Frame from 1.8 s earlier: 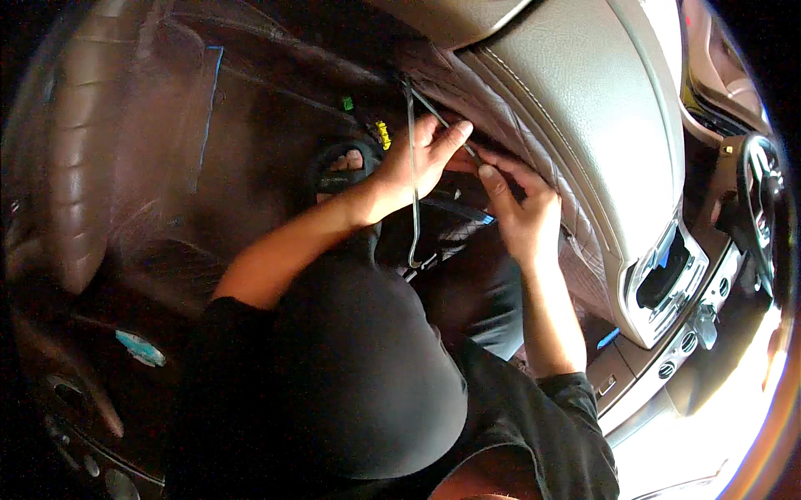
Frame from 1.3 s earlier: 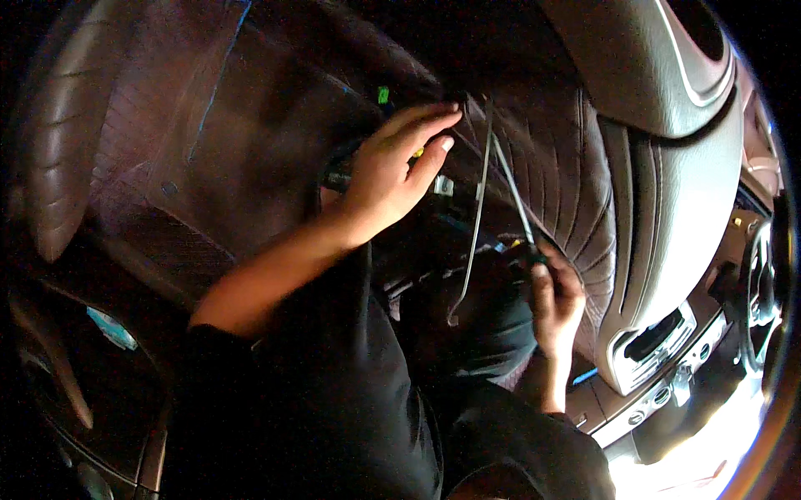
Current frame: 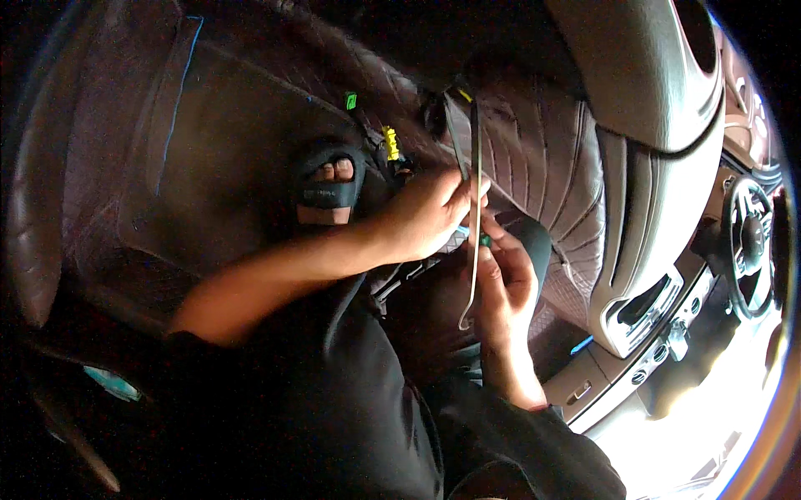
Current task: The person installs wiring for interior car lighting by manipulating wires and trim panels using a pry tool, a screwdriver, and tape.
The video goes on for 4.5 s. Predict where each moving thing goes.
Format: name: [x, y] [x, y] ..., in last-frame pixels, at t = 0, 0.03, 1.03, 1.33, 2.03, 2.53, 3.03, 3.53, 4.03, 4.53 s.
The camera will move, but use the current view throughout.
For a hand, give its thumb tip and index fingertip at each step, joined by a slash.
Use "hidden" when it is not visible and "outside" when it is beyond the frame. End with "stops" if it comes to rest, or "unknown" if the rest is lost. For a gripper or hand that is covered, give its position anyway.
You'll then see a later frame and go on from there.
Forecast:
green-handled screwdriver: [471, 200] [469, 201] [481, 212] [476, 207] [461, 212] [464, 206] [467, 204] [491, 178] [481, 193] [503, 188]
flat metal pry tool: [476, 210] [474, 211] [476, 208] [476, 209] [478, 211] [487, 208] [482, 215] [439, 197] [461, 202] [450, 209]
left hand: [481, 183]/[476, 201] [487, 186]/[479, 206] [494, 203]/[482, 207] [477, 190]/[471, 190] [440, 143]/[441, 113] [450, 140]/[444, 109] [482, 181]/[473, 200] [491, 155]/[483, 172] [489, 161]/[491, 187] [499, 155]/[496, 172]
right hand: [479, 252]/[483, 227] [479, 253]/[483, 229] [483, 266]/[488, 221] [486, 259]/[487, 222] [467, 265]/[469, 234] [472, 249]/[472, 222] [474, 252]/[473, 231] [506, 204]/[498, 189] [488, 247]/[500, 218] [515, 225]/[526, 205]

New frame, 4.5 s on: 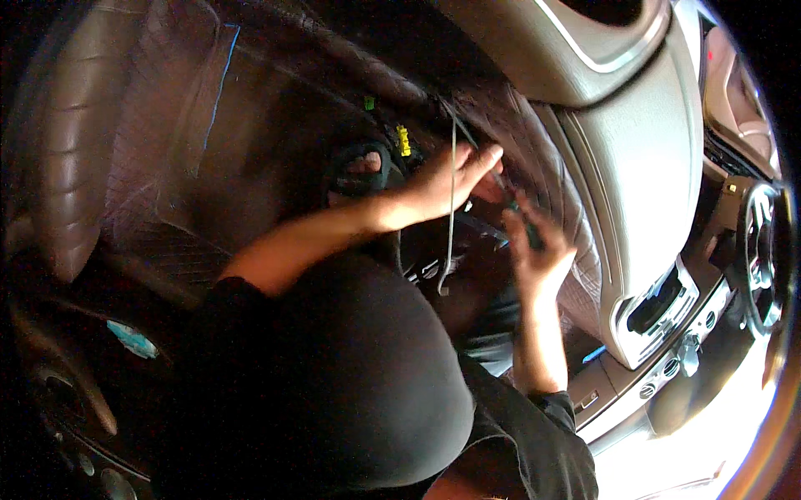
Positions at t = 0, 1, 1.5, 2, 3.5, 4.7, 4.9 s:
green-handled screwdriver: [499, 180] [486, 232] [470, 221] [488, 238] [504, 238] [460, 191] [463, 195]
flat metal pry tool: [452, 200] [478, 184] [271, 139] [257, 169] stops
left hand: [496, 150]/[497, 167] [470, 199]/[455, 242] [274, 138]/[266, 126] [480, 122]/[493, 132] [446, 94]/[453, 118] [437, 123]/[435, 114] [440, 124]/[434, 123]
right hand: [512, 215]/[521, 196] [491, 267]/[498, 243] [475, 272]/[486, 241] [474, 295]/[489, 257] [509, 278]/[513, 253] [458, 237]/[467, 211] [465, 237]/[472, 209]

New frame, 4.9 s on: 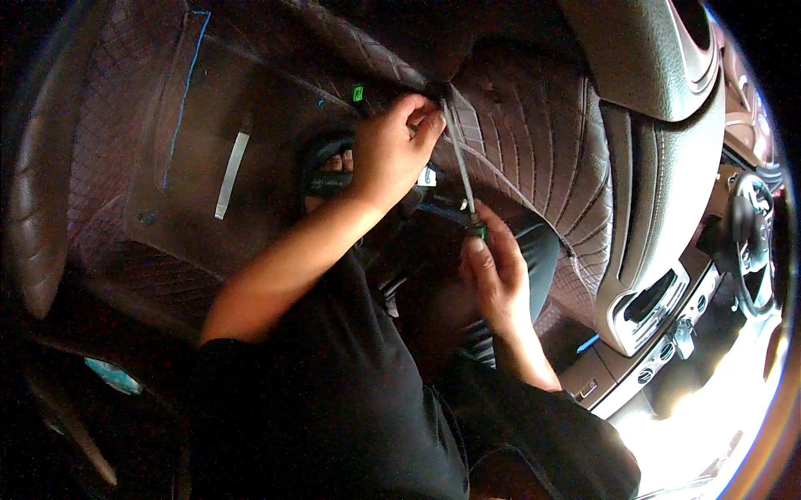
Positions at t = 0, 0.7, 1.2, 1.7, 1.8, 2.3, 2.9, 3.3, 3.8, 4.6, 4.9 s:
green-handled screwdriver: [468, 195] [475, 184] [474, 172] [460, 183] [460, 182] [463, 180] [467, 184] [476, 184] [476, 188] [457, 213] [433, 210]
flat metal pry tool: [230, 175] [230, 175] [230, 175] [230, 175] [230, 175] [241, 148] [340, 157] [461, 234] [579, 300] [420, 180] [415, 192]
left hand: [444, 117]/[434, 116] [449, 118]/[437, 117] [447, 113]/[435, 114] [441, 122]/[442, 121] [442, 119]/[443, 121] [251, 142]/[228, 127] [335, 177]/[350, 170] [470, 251]/[492, 226] [497, 222]/[507, 227] [476, 238]/[476, 232] [450, 242]/[450, 230]
right hand: [474, 241]/[477, 210] [475, 223]/[486, 201] [472, 214]/[486, 191] [449, 232]/[473, 192] [447, 233]/[470, 194] [452, 236]/[472, 199] [484, 233]/[498, 196] [454, 254]/[473, 230] [547, 285]/[541, 266] [433, 235]/[410, 220] [421, 231]/[402, 202]

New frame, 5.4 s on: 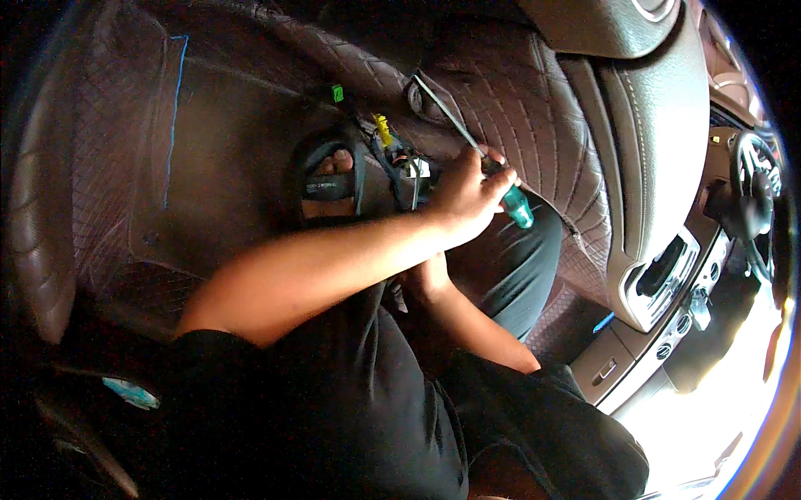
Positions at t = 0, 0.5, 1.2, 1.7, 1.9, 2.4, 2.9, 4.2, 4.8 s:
green-handled screwdriver: [479, 152] [448, 189] [444, 189] [455, 181] [451, 184] [449, 187] [447, 188] [454, 197] [502, 245]
flat metal pry tool: [416, 190] [409, 177] [396, 153] [416, 150] [411, 152] [408, 151] [411, 151] [434, 140] [433, 195]
left hand: [511, 173]/[499, 161] [467, 203]/[460, 192] [461, 201]/[451, 186] [478, 198]/[471, 192] [468, 200]/[459, 195] [470, 203]/[460, 201] [463, 203]/[455, 197] [465, 180]/[470, 203] [513, 291]/[501, 266]
right hand: [416, 230]/[403, 224] [422, 221]/[403, 203] [384, 163]/[363, 159] [392, 150]/[367, 151] [394, 151]/[367, 153] [393, 150]/[361, 154] [394, 146]/[359, 152] [430, 165]/[406, 174] [462, 217]/[426, 211]

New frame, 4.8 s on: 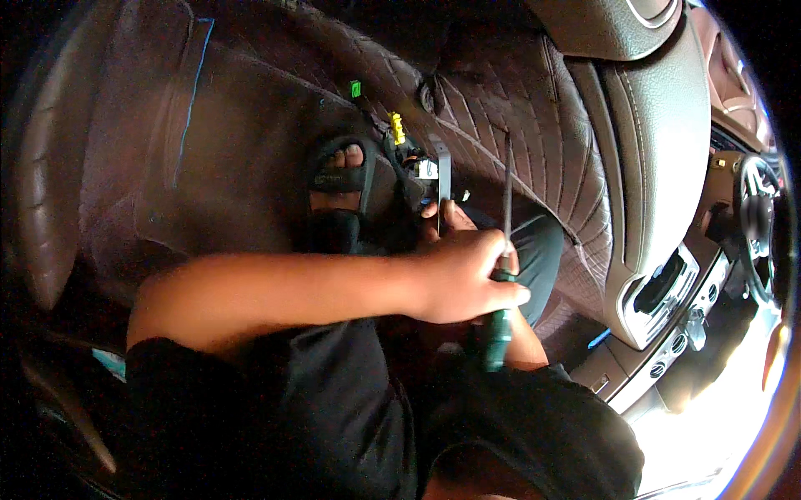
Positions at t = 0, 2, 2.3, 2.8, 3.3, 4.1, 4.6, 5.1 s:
green-handled screwdriver: [506, 247] [229, 186] stops
flat metal pry tool: [443, 194] hidden hidden hidden hidden [451, 158] [446, 153] [450, 134]
left hand: [513, 293]/[503, 269] [458, 117]/[440, 130] [452, 139]/[430, 150] [437, 142]/[430, 147] [442, 111]/[429, 120] [431, 101]/[421, 103] [423, 105]/[416, 109] [463, 149]/[443, 150]
right hand: [469, 219]/[434, 211] [447, 152]/[455, 197] [441, 168]/[433, 214] [424, 173]/[369, 171] [426, 131]/[417, 164] [460, 162]/[415, 172] [449, 164]/[433, 174] [447, 161]/[407, 145]

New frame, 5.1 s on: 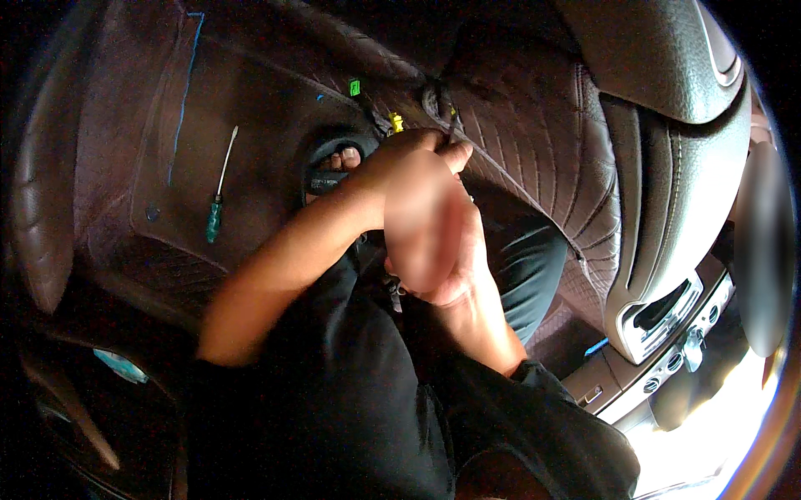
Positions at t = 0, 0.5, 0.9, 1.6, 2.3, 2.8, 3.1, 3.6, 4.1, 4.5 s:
flat metal pry tool: [451, 140] [437, 157] [438, 134] [439, 147] [447, 168] [447, 160] [444, 161] [462, 185] [448, 149] [446, 134]
left hand: [465, 155]/[444, 151] [461, 177]/[433, 176] [452, 148]/[430, 153] [449, 118]/[443, 153] [449, 117]/[465, 151] [437, 103]/[455, 132] [436, 97]/[465, 123] [422, 91]/[445, 114] [456, 150]/[450, 128] [452, 144]/[435, 135]
right hand: [446, 171]/[403, 151] [433, 183]/[415, 215] [426, 167]/[404, 207] [435, 150]/[437, 189] [422, 189]/[415, 189] [435, 168]/[433, 201] [433, 174]/[425, 198] [457, 202]/[443, 211] [443, 173]/[421, 211] [436, 170]/[417, 206]

